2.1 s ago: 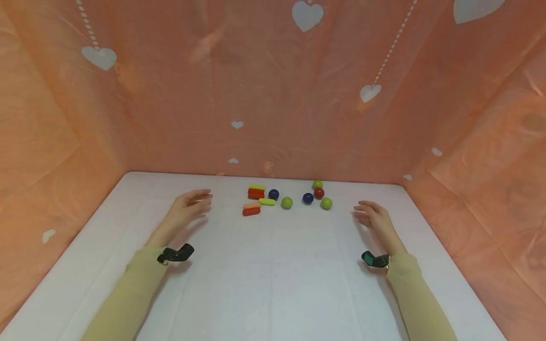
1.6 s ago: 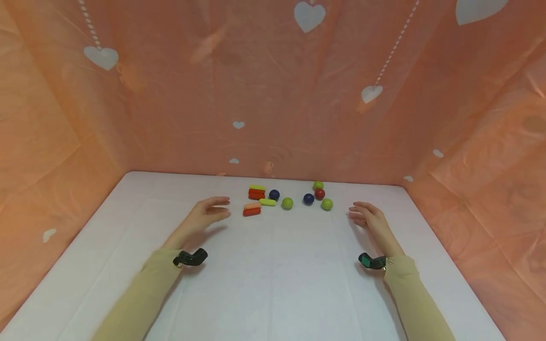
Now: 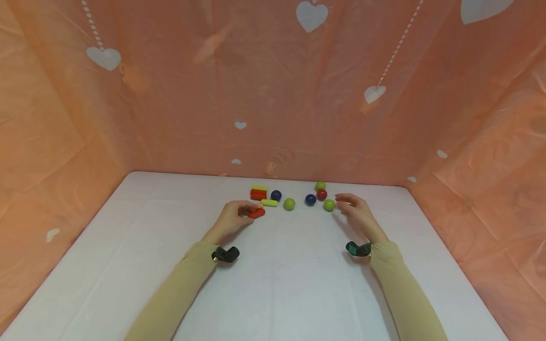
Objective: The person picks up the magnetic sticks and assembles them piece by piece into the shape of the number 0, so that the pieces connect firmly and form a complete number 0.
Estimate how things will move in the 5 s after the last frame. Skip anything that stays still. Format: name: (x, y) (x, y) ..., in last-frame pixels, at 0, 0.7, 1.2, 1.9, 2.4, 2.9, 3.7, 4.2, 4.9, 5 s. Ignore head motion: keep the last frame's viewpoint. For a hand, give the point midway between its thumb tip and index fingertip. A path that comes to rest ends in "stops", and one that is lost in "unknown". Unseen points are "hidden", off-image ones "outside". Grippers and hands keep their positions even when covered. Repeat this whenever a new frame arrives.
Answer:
red magnetic stick: (257, 213) (256, 220) (256, 220) (260, 222) (270, 221) (273, 222) (276, 225) (279, 226) stops
green magnetic ball: (329, 205) (327, 206) (327, 207) (322, 213) (307, 218) (294, 223) (290, 225) (294, 226) stops
left hand: (253, 215) (253, 219) (254, 220) (257, 220) (266, 221) (269, 222) (272, 224) (275, 224) (270, 222) (268, 220)
right hand: (334, 200) (324, 205) (324, 207) (317, 212) (304, 218) (290, 223) (287, 226) (289, 227) stops

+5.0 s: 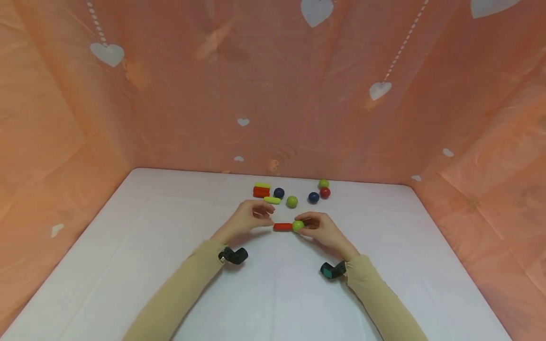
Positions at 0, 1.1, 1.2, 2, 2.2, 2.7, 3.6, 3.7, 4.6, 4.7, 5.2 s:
dark blue magnetic ball: (279, 193) (279, 193) (278, 193) (281, 194) (280, 190) (269, 195) (269, 219) (270, 220) (267, 223) (267, 223) (259, 224)
left hand: (271, 217) (280, 191) (280, 191) (281, 191) (280, 188) (267, 195) (267, 219) (267, 219) (264, 221) (263, 221) (254, 222)

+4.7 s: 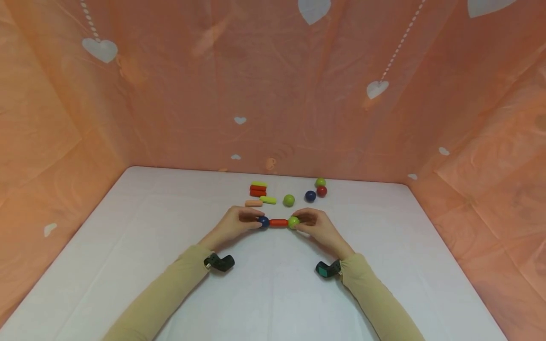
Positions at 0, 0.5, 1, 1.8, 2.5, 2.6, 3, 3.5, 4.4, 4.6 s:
yellow magnetic stick: (268, 200) (268, 200) (268, 200) (268, 200) (268, 202) (268, 202) (268, 196) (275, 191) (265, 235) (263, 235)
left hand: (260, 220) (251, 221) stops
right hand: (290, 222) (282, 224) (287, 200) (266, 194) (264, 202) (264, 202) (264, 197) (272, 192) (264, 234) (261, 234)

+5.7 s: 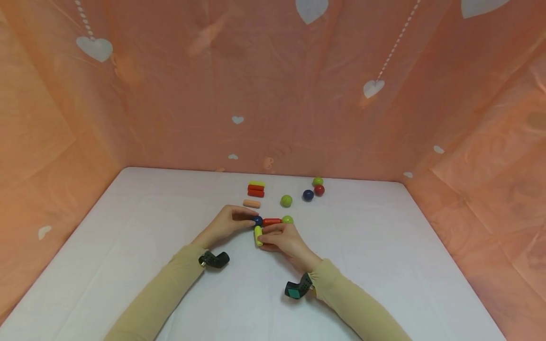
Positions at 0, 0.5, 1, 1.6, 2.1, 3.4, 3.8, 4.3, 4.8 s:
green magnetic ball: (286, 201) (286, 201) (286, 201) (286, 201) (286, 201) (286, 201) (288, 200) (295, 198) (283, 222)
right hand: (257, 234) (256, 237) (254, 238) (267, 233) (286, 197) (280, 199) (283, 199) (289, 196) (278, 222)

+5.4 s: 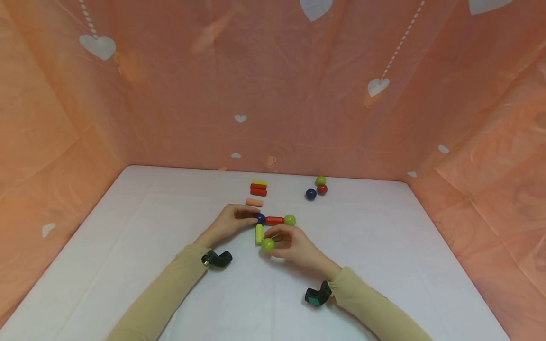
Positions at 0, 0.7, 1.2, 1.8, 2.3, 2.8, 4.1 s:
right hand: (264, 244) (259, 249) (259, 248) (260, 248) (271, 223) (272, 189) (255, 192)

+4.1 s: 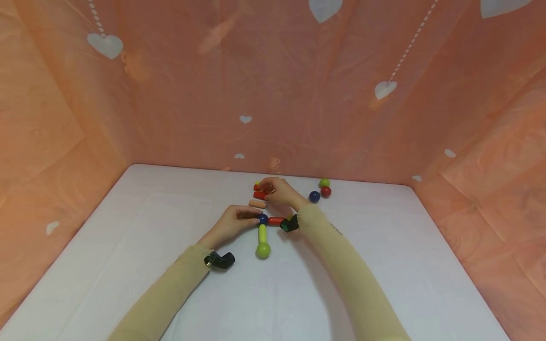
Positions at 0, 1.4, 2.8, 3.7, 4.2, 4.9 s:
green magnetic ball: (263, 251) (263, 251) (263, 251) (269, 244) stops
red magnetic stick: (261, 195) (277, 193) (276, 267) (272, 265) (272, 261) (271, 260)
right hand: (258, 193) (273, 194) (274, 264) (270, 263) (270, 258) (270, 258)

